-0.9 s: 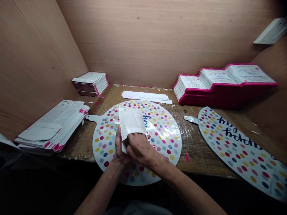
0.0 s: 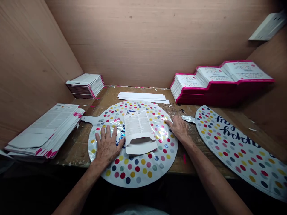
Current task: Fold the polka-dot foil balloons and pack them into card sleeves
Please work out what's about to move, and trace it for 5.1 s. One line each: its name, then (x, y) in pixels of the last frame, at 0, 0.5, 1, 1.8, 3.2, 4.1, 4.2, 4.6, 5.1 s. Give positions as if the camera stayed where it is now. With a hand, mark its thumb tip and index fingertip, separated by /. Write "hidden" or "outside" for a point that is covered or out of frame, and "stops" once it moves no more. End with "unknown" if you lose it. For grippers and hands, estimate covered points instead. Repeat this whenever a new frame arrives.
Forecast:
white printed card sleeve: (139, 130) (140, 123) (142, 137) (153, 144) (150, 140) (131, 120) (126, 118) (115, 115) (84, 78)
left hand: (123, 136)/(116, 126) (135, 138)/(137, 128) (139, 153)/(145, 144) (141, 156)/(149, 148) (148, 156)/(144, 152) (122, 134)/(122, 136) (116, 131)/(118, 136) (102, 120)/(103, 126) (79, 94)/(79, 102)
right hand: (168, 120)/(173, 121) (156, 132)/(155, 124) (147, 150)/(145, 150) (164, 185)/(169, 176) (162, 174)/(160, 161) (127, 139)/(128, 140) (123, 138)/(122, 140) (110, 136)/(108, 138) (106, 145)/(109, 148)

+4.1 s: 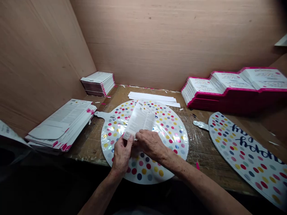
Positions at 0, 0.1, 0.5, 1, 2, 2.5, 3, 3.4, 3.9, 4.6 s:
white printed card sleeve: (140, 121) (136, 119) (125, 115) (97, 76) stops
polka-dot foil balloon: (146, 140) (146, 140) (146, 140) (146, 140) (146, 140) (150, 136) (150, 138) (157, 142) (164, 140) (165, 138)
left hand: (135, 135)/(134, 137) (129, 131)/(129, 136) (115, 119)/(115, 125) (94, 92)/(93, 100) (106, 124)/(106, 129) (109, 118)/(108, 126) (107, 119)/(105, 125) (140, 198)/(131, 191) (151, 163)/(148, 159) (165, 161)/(155, 180)
right hand: (138, 141)/(139, 142) (134, 139)/(133, 140) (121, 136)/(119, 138) (117, 145)/(119, 147) (113, 121)/(116, 125) (112, 123)/(113, 127) (126, 119)/(126, 121) (158, 120)/(162, 124) (167, 124)/(165, 117) (172, 181)/(184, 149)

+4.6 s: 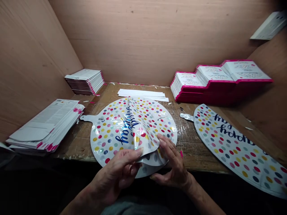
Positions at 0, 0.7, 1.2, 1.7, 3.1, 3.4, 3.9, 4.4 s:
polka-dot foil balloon: (149, 131) (149, 114) (145, 114) (143, 117) (152, 117) (138, 133) (127, 124) (126, 128)
left hand: (140, 151)/(134, 169) (125, 120)/(126, 128) (126, 114)/(122, 111) (129, 117)/(125, 113) (143, 123)/(141, 112) (120, 135)/(125, 133) (104, 136)/(104, 143) (102, 129)/(103, 136)
right hand: (153, 169)/(163, 139) (152, 104)/(151, 110) (167, 110)/(167, 114) (126, 93)/(130, 92) (152, 134)/(151, 132) (145, 158)/(138, 131) (126, 121)/(131, 126) (113, 141)/(110, 137)

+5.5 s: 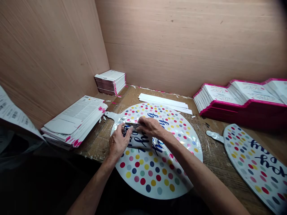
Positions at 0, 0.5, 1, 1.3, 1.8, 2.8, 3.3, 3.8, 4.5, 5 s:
white printed card sleeve: (74, 114) (77, 114) (115, 130) (138, 140) (141, 136) (141, 113) (144, 115) (149, 129) (159, 134) (163, 162)
polka-dot foil balloon: (140, 137) (153, 152) (160, 153) (171, 160) (167, 166) (155, 142) (157, 152) hidden hidden hidden
left hand: (131, 128)/(127, 125) (88, 124)/(83, 123) unknown
right hand: (138, 128)/(138, 125) (150, 141)/(155, 145) (158, 140)/(160, 145) (168, 146)/(172, 151) (164, 153)/(169, 157) (159, 125)/(158, 129) (165, 166)/(155, 154) (145, 153)/(145, 139) (154, 155)/(150, 149) (181, 178)/(175, 176)

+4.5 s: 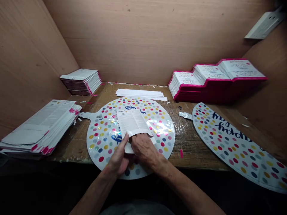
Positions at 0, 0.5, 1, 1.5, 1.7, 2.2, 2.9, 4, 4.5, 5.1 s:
white printed card sleeve: (134, 125) (138, 148) (144, 147) (147, 144) (149, 144) (148, 139) (135, 125) (79, 74) stops
polka-dot foil balloon: (126, 137) (126, 137) (126, 137) (126, 137) (126, 137) (126, 137) (126, 137) (126, 137) (137, 133) (138, 134)
left hand: (130, 134)/(134, 133) (139, 138)/(138, 131) (149, 139)/(149, 131) (155, 140)/(156, 131) (157, 140)/(157, 134) (146, 164)/(144, 166) (136, 140)/(132, 136) (69, 83)/(69, 90) (96, 139)/(97, 145) (95, 117)/(99, 118)
right hand: (130, 144)/(128, 141) (152, 158)/(149, 157) (150, 159)/(150, 159) (156, 176)/(164, 174) (164, 178)/(163, 167) (158, 160)/(157, 159) (138, 143)/(139, 139) unknown

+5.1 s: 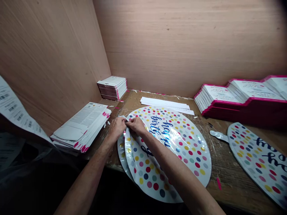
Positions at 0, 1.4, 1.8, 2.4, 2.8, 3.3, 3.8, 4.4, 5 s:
polka-dot foil balloon: (167, 146) (165, 147) (168, 151) (169, 149) (172, 147) (170, 146) (176, 152) (175, 153) (178, 155)
left hand: (124, 122)/(127, 122) (166, 177)/(166, 173) unknown
right hand: (127, 124)/(128, 128) (172, 125)/(175, 127) (174, 126)/(177, 129) (179, 124)/(182, 126) (181, 117)/(183, 121) (186, 129)/(189, 132) (173, 125)/(174, 114) (183, 146)/(173, 140) (208, 166)/(209, 158)

